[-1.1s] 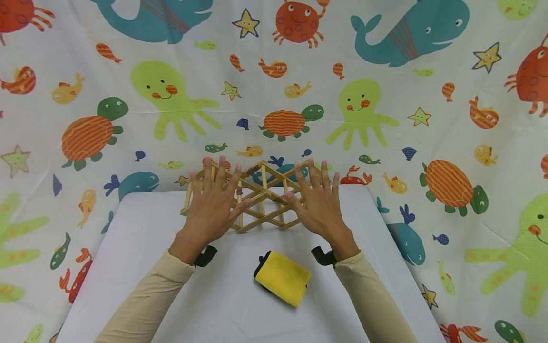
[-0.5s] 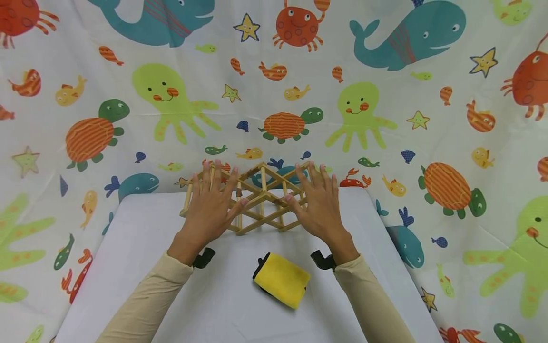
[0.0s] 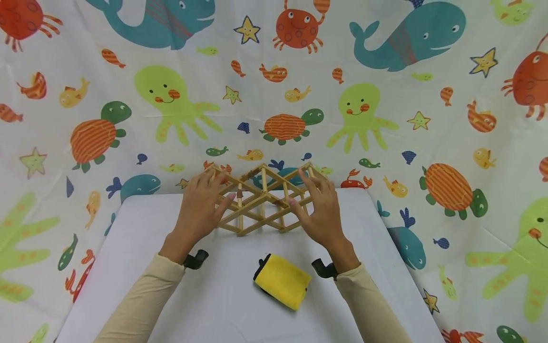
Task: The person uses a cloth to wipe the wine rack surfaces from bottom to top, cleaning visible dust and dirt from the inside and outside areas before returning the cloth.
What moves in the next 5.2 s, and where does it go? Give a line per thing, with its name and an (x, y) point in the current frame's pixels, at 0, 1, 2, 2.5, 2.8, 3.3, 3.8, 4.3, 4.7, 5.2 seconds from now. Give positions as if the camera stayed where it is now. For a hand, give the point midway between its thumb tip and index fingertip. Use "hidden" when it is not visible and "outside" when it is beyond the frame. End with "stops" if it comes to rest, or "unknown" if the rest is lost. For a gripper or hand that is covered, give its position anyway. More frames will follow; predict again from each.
yellow cloth with black trim: (283, 281) (283, 281) (283, 280) (282, 285) (281, 288) (290, 254) (321, 207) (323, 203) (324, 206) (337, 211)
left hand: (224, 185) (211, 187) stops
right hand: (289, 187) (286, 227) (275, 266) (273, 279) (271, 284) (283, 246) (320, 199) (319, 193) (325, 195) (336, 200)

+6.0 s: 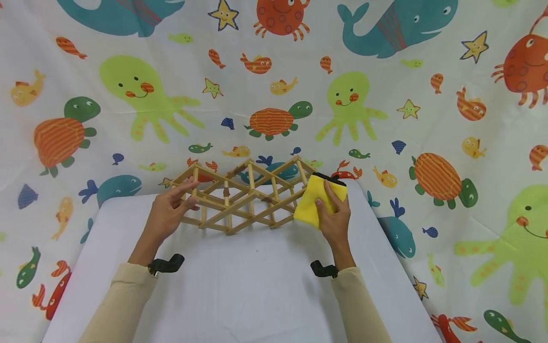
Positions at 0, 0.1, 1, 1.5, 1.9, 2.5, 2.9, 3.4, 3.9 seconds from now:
yellow cloth with black trim: (319, 201) (319, 202) (334, 215) (304, 210) (271, 208) (273, 210) (298, 227) (289, 211) (285, 219)
right hand: (319, 191) (318, 192) (330, 202) (300, 199) (264, 197) (268, 200) (289, 214) (287, 199) (275, 205)

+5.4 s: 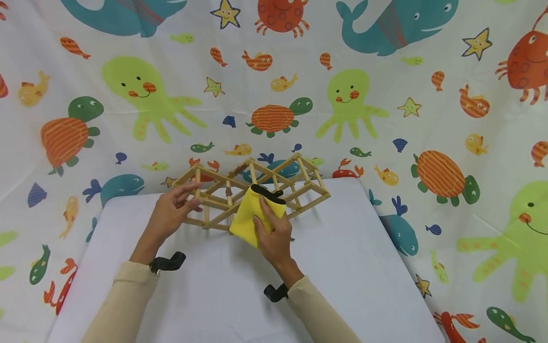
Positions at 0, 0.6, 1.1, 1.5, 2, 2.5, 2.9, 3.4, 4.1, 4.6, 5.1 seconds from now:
yellow cloth with black trim: (257, 216) (245, 221) (244, 219) (228, 236) (218, 223) (209, 217) (233, 226) (203, 224) (192, 242) (187, 246) (196, 248)
left hand: (195, 192) (190, 186) (197, 181) stops
right hand: (249, 210) (237, 216) (236, 214) (219, 226) (209, 212) (200, 210) (221, 216) (193, 218) (182, 231) (175, 236) (183, 238)

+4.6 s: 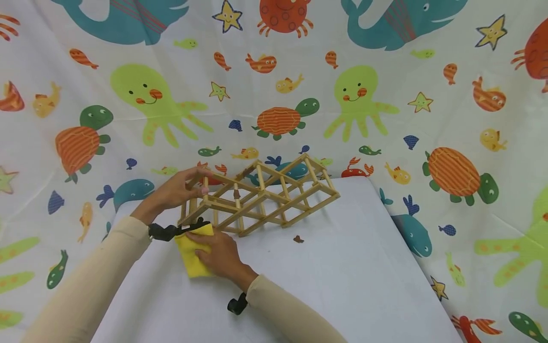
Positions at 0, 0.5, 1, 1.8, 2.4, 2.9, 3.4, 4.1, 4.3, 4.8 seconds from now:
yellow cloth with black trim: (196, 250) (205, 251) (210, 244) (219, 252) (225, 254) (234, 246) (238, 239) (248, 243) (255, 234) (254, 233)
right hand: (184, 240) (192, 241) (200, 233) (207, 242) (213, 246) (224, 237) (228, 231) (238, 232) (249, 227) (250, 222)

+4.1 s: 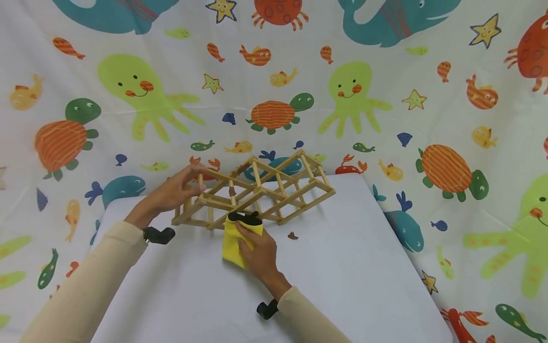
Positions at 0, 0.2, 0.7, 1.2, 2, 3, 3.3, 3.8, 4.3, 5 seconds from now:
yellow cloth with black trim: (242, 241) (250, 232) (249, 231) (252, 228) (257, 221) (283, 213) (287, 216) (297, 218) (305, 215) (327, 206)
left hand: (201, 180) (203, 182) (203, 182) (203, 181) (203, 171) stops
right hand: (233, 230) (243, 225) (245, 220) (246, 219) (251, 212) (279, 206) (283, 208) (294, 205) (300, 204) (324, 200)

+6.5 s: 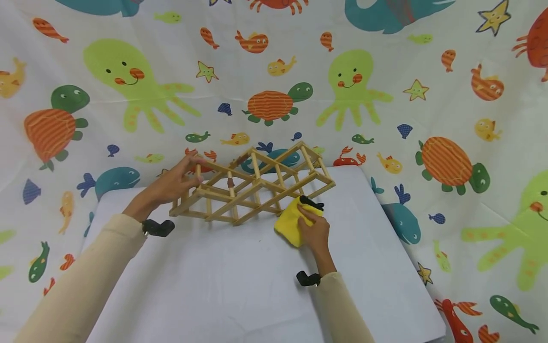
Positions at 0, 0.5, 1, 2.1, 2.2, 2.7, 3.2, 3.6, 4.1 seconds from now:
yellow cloth with black trim: (298, 221) (285, 222) (281, 221) (273, 223) (270, 225) (243, 213) (243, 213) (265, 219) (254, 223)
right hand: (298, 210) (282, 212) (276, 213) (266, 216) (263, 217) (239, 207) (239, 208) (258, 214) (249, 216)

